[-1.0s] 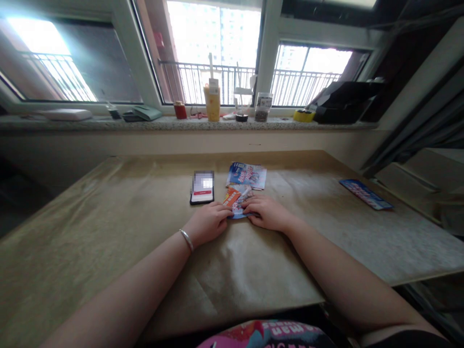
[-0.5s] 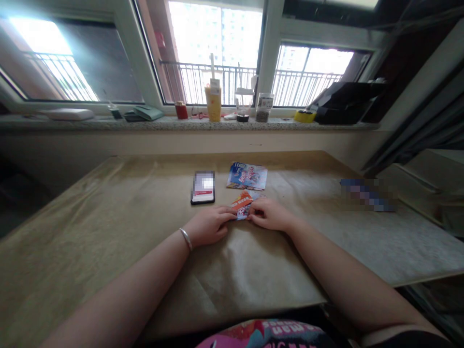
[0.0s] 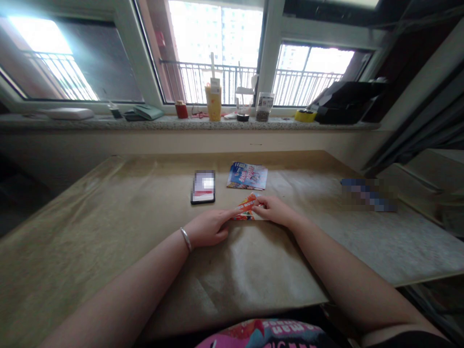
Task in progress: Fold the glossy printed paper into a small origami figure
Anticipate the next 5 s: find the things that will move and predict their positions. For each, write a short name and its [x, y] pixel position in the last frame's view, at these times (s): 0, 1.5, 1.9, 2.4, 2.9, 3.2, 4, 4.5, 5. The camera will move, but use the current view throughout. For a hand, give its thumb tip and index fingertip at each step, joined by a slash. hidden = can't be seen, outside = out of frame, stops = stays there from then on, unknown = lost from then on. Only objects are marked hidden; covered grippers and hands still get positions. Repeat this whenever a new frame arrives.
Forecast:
left hand: [225, 229]/[244, 212] [230, 225]/[244, 222] [234, 225]/[246, 222] [233, 226]/[246, 221] [233, 226]/[244, 223] [231, 226]/[243, 223] [232, 224]/[242, 224] [231, 225]/[240, 224] [231, 225]/[238, 225]
right hand: [253, 208]/[255, 213] [256, 208]/[260, 209] [258, 206]/[262, 207] [245, 211]/[249, 210] [245, 214]/[248, 214] [245, 215]/[248, 213] [245, 215]/[248, 213] [241, 217]/[245, 215] [241, 217]/[245, 216]

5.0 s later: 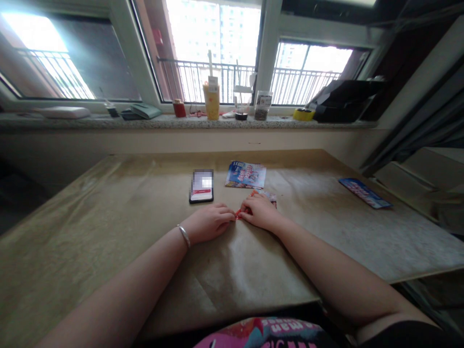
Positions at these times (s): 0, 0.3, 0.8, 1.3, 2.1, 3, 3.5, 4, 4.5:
folded glossy printed paper: [254, 204] [254, 204] [253, 204] [254, 203] [252, 201] [243, 204] stops
left hand: [228, 223]/[236, 224] [226, 223]/[235, 224] [221, 224]/[232, 226] [222, 221]/[232, 221] [218, 218]/[228, 216] [216, 216]/[224, 218] [216, 217]/[228, 216] stops
right hand: [239, 215]/[243, 214] [239, 216]/[244, 215] [239, 216]/[244, 214] [233, 214]/[236, 214] [231, 213]/[228, 214] [239, 214]/[233, 216] [236, 216]/[228, 215] [240, 216]/[231, 217] [242, 216]/[232, 217]

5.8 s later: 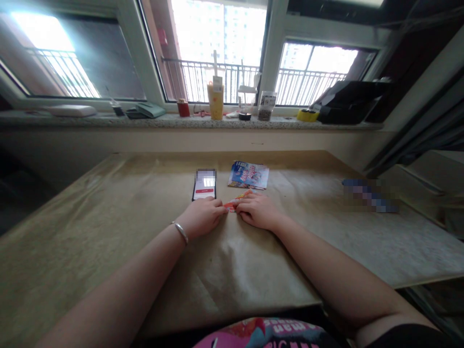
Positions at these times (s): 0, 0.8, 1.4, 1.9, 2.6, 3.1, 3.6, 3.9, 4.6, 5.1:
folded glossy printed paper: [241, 202] [242, 202] [242, 201] [241, 201] [243, 202] [244, 202] [245, 202] [245, 203] [239, 213] [238, 216]
left hand: [219, 215]/[227, 214] [217, 215]/[227, 214] [218, 216]/[228, 214] [218, 216]/[226, 217] [218, 216]/[226, 216] [217, 216]/[226, 216] [217, 216]/[226, 216] [216, 215]/[225, 216] [228, 220]/[239, 218] [231, 224]/[240, 218]
right hand: [242, 213]/[239, 215] [250, 214]/[247, 216] [251, 212]/[248, 215] [252, 210]/[252, 213] [262, 210]/[260, 214] [267, 211]/[264, 215] [269, 212]/[267, 215] [271, 208]/[268, 210] [249, 211]/[247, 201] [244, 213]/[243, 207]

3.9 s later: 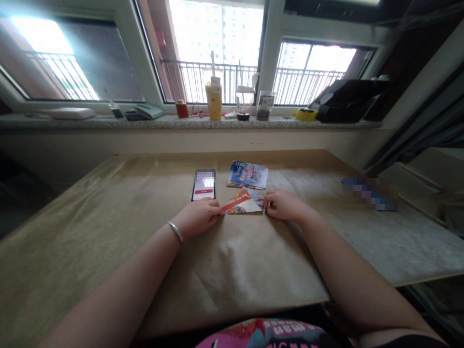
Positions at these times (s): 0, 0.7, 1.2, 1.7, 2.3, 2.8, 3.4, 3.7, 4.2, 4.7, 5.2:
folded glossy printed paper: [244, 203] [238, 213] [237, 216] [237, 214] [239, 211] [240, 213] [237, 212] [235, 213] [234, 211] [232, 203] [233, 199]
left hand: [215, 216]/[224, 216] [227, 220]/[238, 218] [230, 224]/[239, 218] [235, 224]/[236, 216] [235, 224]/[236, 216] [233, 220]/[239, 209] [220, 213]/[221, 212] [216, 218]/[218, 216] [211, 216]/[210, 219] [209, 213]/[208, 217] [217, 207]/[208, 212]
right hand: [270, 208]/[267, 210] [248, 211]/[246, 201] [243, 213]/[242, 207] [244, 209]/[236, 198] [251, 197]/[245, 193] [252, 213]/[246, 207] [249, 217]/[241, 206] [253, 217]/[242, 208] [256, 216]/[245, 210] [253, 208]/[252, 212] [246, 206]/[254, 205]

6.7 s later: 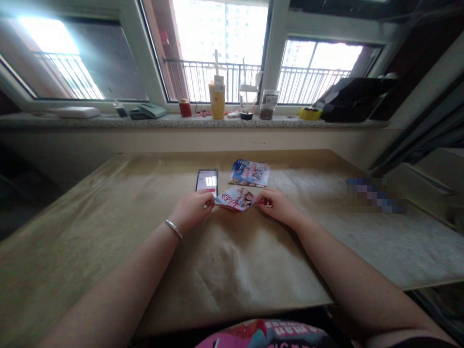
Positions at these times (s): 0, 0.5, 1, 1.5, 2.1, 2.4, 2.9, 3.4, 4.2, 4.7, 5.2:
left hand: [211, 205]/[211, 207] [221, 213]/[225, 212] [227, 226]/[230, 222] [227, 228]/[232, 223] [231, 228]/[232, 230] [237, 218]/[231, 223] [231, 213]/[223, 217] stops
right hand: [259, 205]/[258, 206] [258, 213]/[252, 217] [254, 223]/[250, 221] [252, 220]/[248, 223] [253, 219]/[249, 221] [249, 216]/[245, 218] [249, 218]/[245, 215] [246, 219]/[241, 219] [247, 213]/[242, 211] stops

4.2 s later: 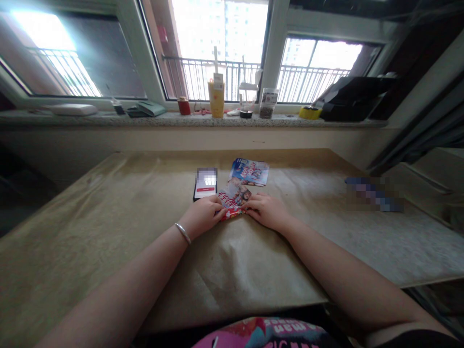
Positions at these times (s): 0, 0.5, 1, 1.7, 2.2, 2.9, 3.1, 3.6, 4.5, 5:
left hand: [227, 211]/[225, 216] [227, 212]/[224, 216] [228, 211]/[223, 215] [234, 216]/[236, 213] [235, 216]/[239, 211] [237, 222]/[240, 213] [235, 221]/[241, 212] [233, 224]/[241, 212] stops
right hand: [246, 212]/[241, 210] [246, 211]/[242, 210] [246, 211]/[241, 210] [250, 211]/[247, 211] [251, 210]/[249, 212] [251, 210]/[248, 212] [251, 210]/[248, 211] [249, 215]/[245, 217] [259, 211]/[258, 214] [262, 210]/[259, 212]

